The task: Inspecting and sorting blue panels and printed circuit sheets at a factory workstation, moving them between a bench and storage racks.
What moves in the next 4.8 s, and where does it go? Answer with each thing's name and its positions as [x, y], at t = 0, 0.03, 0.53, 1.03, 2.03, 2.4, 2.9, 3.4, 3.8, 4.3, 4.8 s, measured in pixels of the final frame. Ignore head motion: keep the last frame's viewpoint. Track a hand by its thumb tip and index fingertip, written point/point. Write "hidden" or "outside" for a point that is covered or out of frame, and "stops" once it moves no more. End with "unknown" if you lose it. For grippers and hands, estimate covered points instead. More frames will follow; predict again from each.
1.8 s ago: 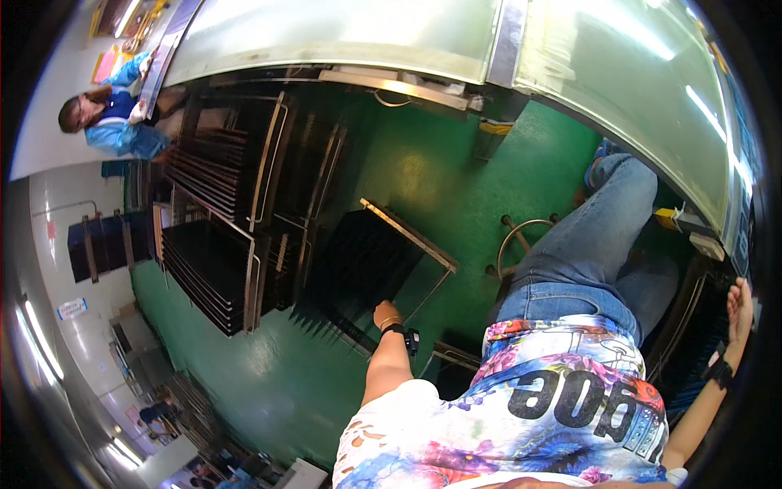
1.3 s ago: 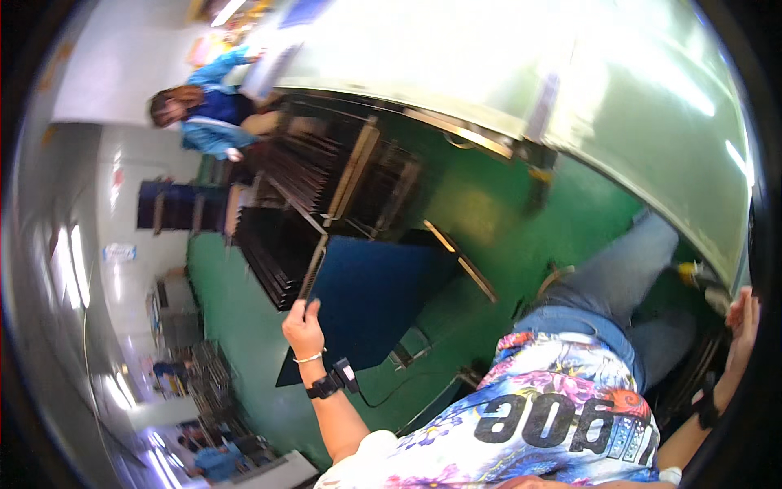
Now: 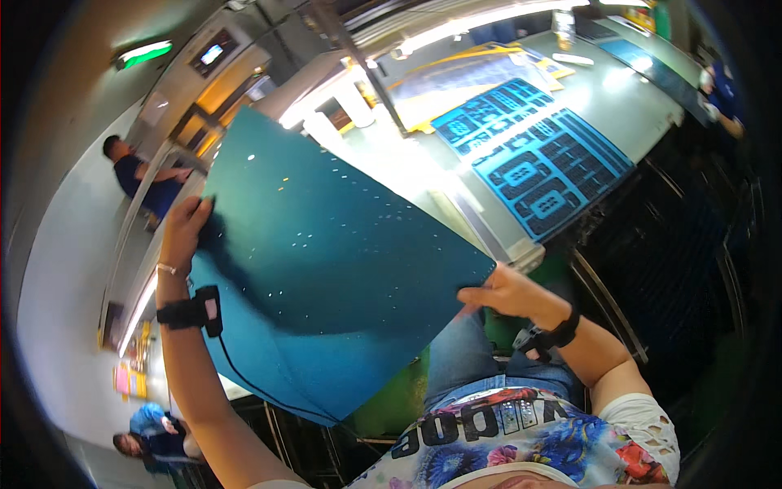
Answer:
blue panel: [324, 263] [334, 255] [383, 253] [383, 254] [369, 264] [369, 264] [369, 264] [369, 264] [369, 264] [382, 266] [383, 270]
blue panel: [532, 156] [532, 156] [532, 156] [533, 153] [523, 168] [519, 166] [530, 172] [529, 165] stops
clear film with black circuit pattern: [532, 156] [532, 156] [532, 156] [533, 153] [523, 168] [519, 166] [534, 109] [515, 193] [489, 209] [382, 263] [382, 268]
left hand: [208, 200]/[205, 216] [224, 187]/[218, 201] [403, 297]/[377, 256] [409, 299]/[376, 262] [505, 219]/[491, 191] [512, 219]/[499, 194] [534, 245]/[514, 198] [445, 201]/[466, 192] [403, 215]/[403, 216] [297, 342]/[298, 343] [305, 349]/[304, 349]
right hand: [464, 294]/[453, 282] [464, 293]/[454, 284] [546, 262]/[540, 267] [606, 172]/[608, 183] [548, 261]/[558, 233] [543, 252]/[547, 246] [600, 101]/[592, 95] [639, 242]/[631, 228] [601, 270]/[609, 247] [489, 291]/[496, 291] [489, 290]/[498, 290]

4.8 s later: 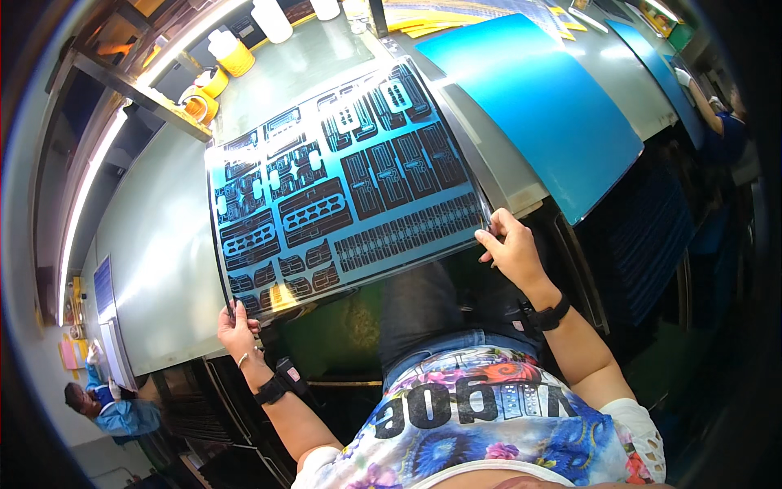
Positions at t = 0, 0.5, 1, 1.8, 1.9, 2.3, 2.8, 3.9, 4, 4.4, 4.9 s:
blue panel: [342, 196] [332, 196] [337, 211] [361, 189] [359, 191] [360, 190] [361, 195] [353, 187] [315, 171] [337, 160] [366, 188]
clear film with black circuit pattern: [342, 193] [335, 192] [344, 207] [364, 189] [362, 192] [362, 191] [363, 196] [353, 187] hidden hidden hidden
left hand: [237, 303]/[236, 302] [236, 304]/[236, 299] [272, 317]/[269, 329] [285, 327]/[276, 332] [287, 328]/[272, 330] [271, 244]/[247, 215] [260, 178]/[232, 167] [224, 316]/[223, 305] [124, 314]/[124, 311] [144, 169]/[113, 131] [328, 250]/[304, 192]
right hand: [480, 234]/[491, 234] [487, 225]/[496, 224] [520, 219]/[529, 222] [457, 122]/[441, 100] [448, 107]/[435, 87] [434, 86]/[426, 70] [444, 97]/[430, 74] [537, 166]/[522, 158] [562, 94]/[555, 81] [452, 83]/[438, 81] [626, 160]/[641, 168]

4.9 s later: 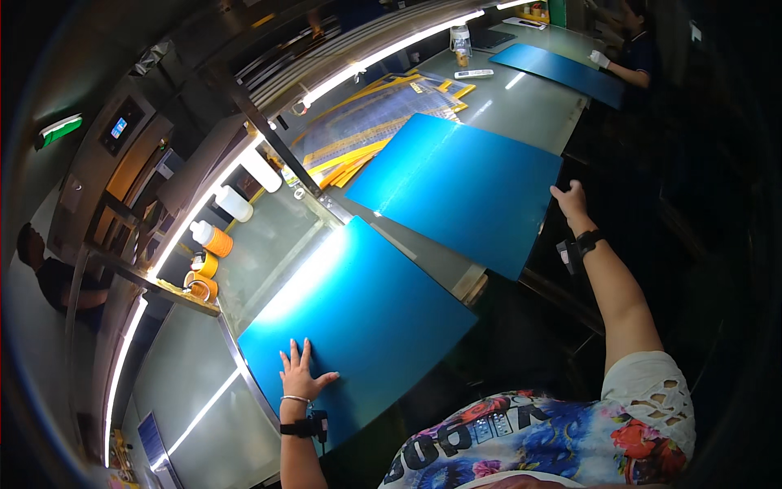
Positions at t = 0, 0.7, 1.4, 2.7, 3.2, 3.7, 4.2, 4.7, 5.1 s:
blue panel: [351, 324] [339, 338] [339, 338] [339, 338] [339, 338] [355, 337] [353, 337] [346, 351] [353, 341]
blue panel: [462, 189] [508, 96] [447, 208] [461, 199] stops
clear film with black circuit pattern: hidden hidden [442, 213] [448, 240] [369, 273] [355, 337] [352, 338] [344, 353] [351, 343]
left hand: [339, 379]/[306, 341] [320, 264]/[364, 226] [401, 261]/[451, 234] [330, 270]/[371, 257] [284, 358]/[287, 361] [292, 442]/[293, 444] [300, 453]/[301, 455] [313, 453]/[316, 461] [313, 449]/[325, 452]
right hand: [551, 186]/[568, 182] [594, 155]/[587, 151] [496, 284]/[495, 281] [580, 258]/[572, 243] [530, 286]/[525, 277] [478, 317]/[485, 315] [478, 314]/[485, 314] [487, 304]/[493, 306] [489, 309]/[486, 302]

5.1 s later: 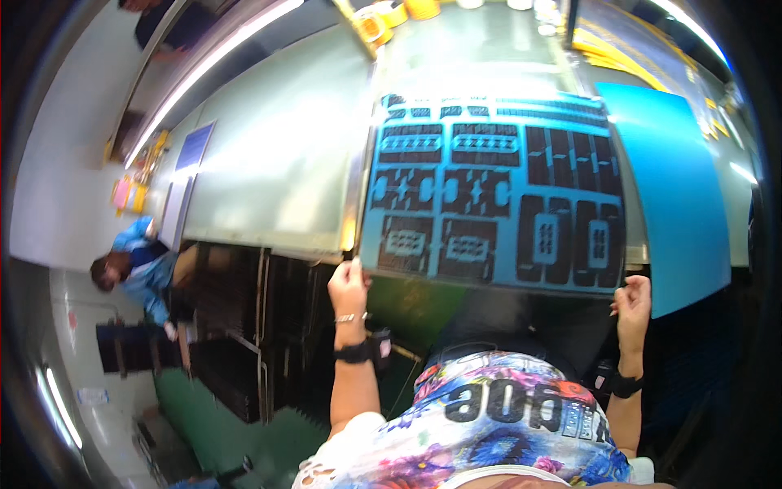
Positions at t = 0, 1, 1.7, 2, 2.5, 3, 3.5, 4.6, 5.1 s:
blue panel: [499, 193] [488, 198] [492, 194] [497, 190] [594, 112] hidden hidden hidden hidden
blue panel: [670, 189] [670, 189] [670, 189] [670, 189] [670, 189] [670, 189] [670, 189] [674, 205] [709, 397]
clear film with black circuit pattern: [499, 193] [489, 191] [498, 188] [505, 187] [622, 116] hidden hidden hidden hidden
left hand: [354, 259]/[362, 270] [396, 137]/[380, 114] [397, 132]/[362, 118] [350, 254]/[337, 251] [347, 198]/[355, 199] [605, 208]/[613, 198] [572, 217]/[577, 214] [621, 192]/[626, 197] [721, 308]/[721, 304]
right hand: [618, 290]/[622, 283] [589, 128]/[586, 105] [615, 315]/[617, 279] [619, 263]/[607, 255] [683, 328]/[692, 291] unknown

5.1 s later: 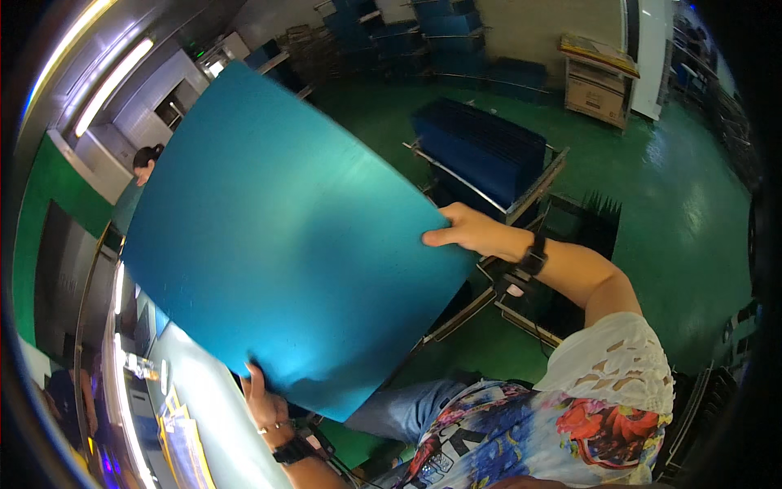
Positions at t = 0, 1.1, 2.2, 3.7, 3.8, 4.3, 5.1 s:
blue panel: [293, 238] [515, 93] [502, 100] hidden hidden hidden hidden
left hand: [247, 363]/[248, 350] [336, 466]/[325, 457] [333, 466]/[322, 459] [411, 454]/[403, 454] [420, 457]/[411, 457] outside outside
right hand: [423, 244]/[412, 240] [558, 118]/[568, 112] [540, 109]/[546, 99] [474, 363]/[471, 363] [471, 361]/[466, 362] [97, 389]/[115, 399] [140, 369]/[146, 373]

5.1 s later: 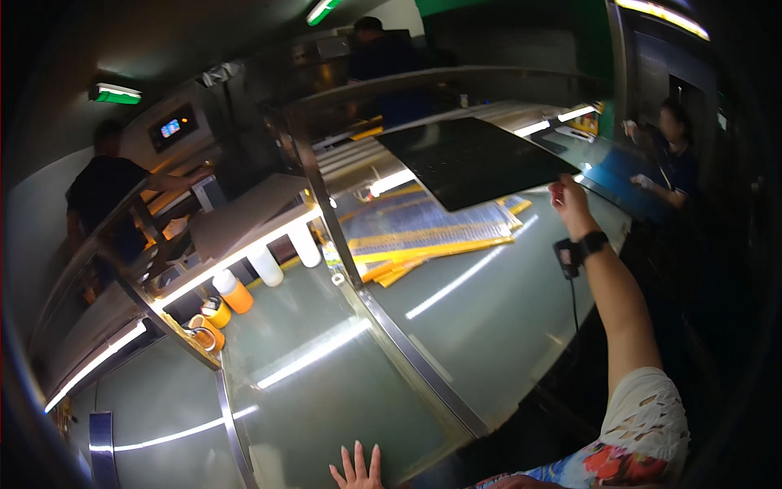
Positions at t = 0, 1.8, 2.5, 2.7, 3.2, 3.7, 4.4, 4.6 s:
teal panel with grid-patterned film: [474, 161] [503, 310] stops
blue panel: hidden [701, 299] [427, 364] [384, 380] [349, 430] [350, 440] [345, 471] [343, 470]
left hand: [404, 486]/[377, 450] [399, 457]/[369, 426] [324, 461]/[335, 454] [274, 454]/[287, 446] [244, 461]/[250, 464] [250, 474]/[261, 476] outside outside

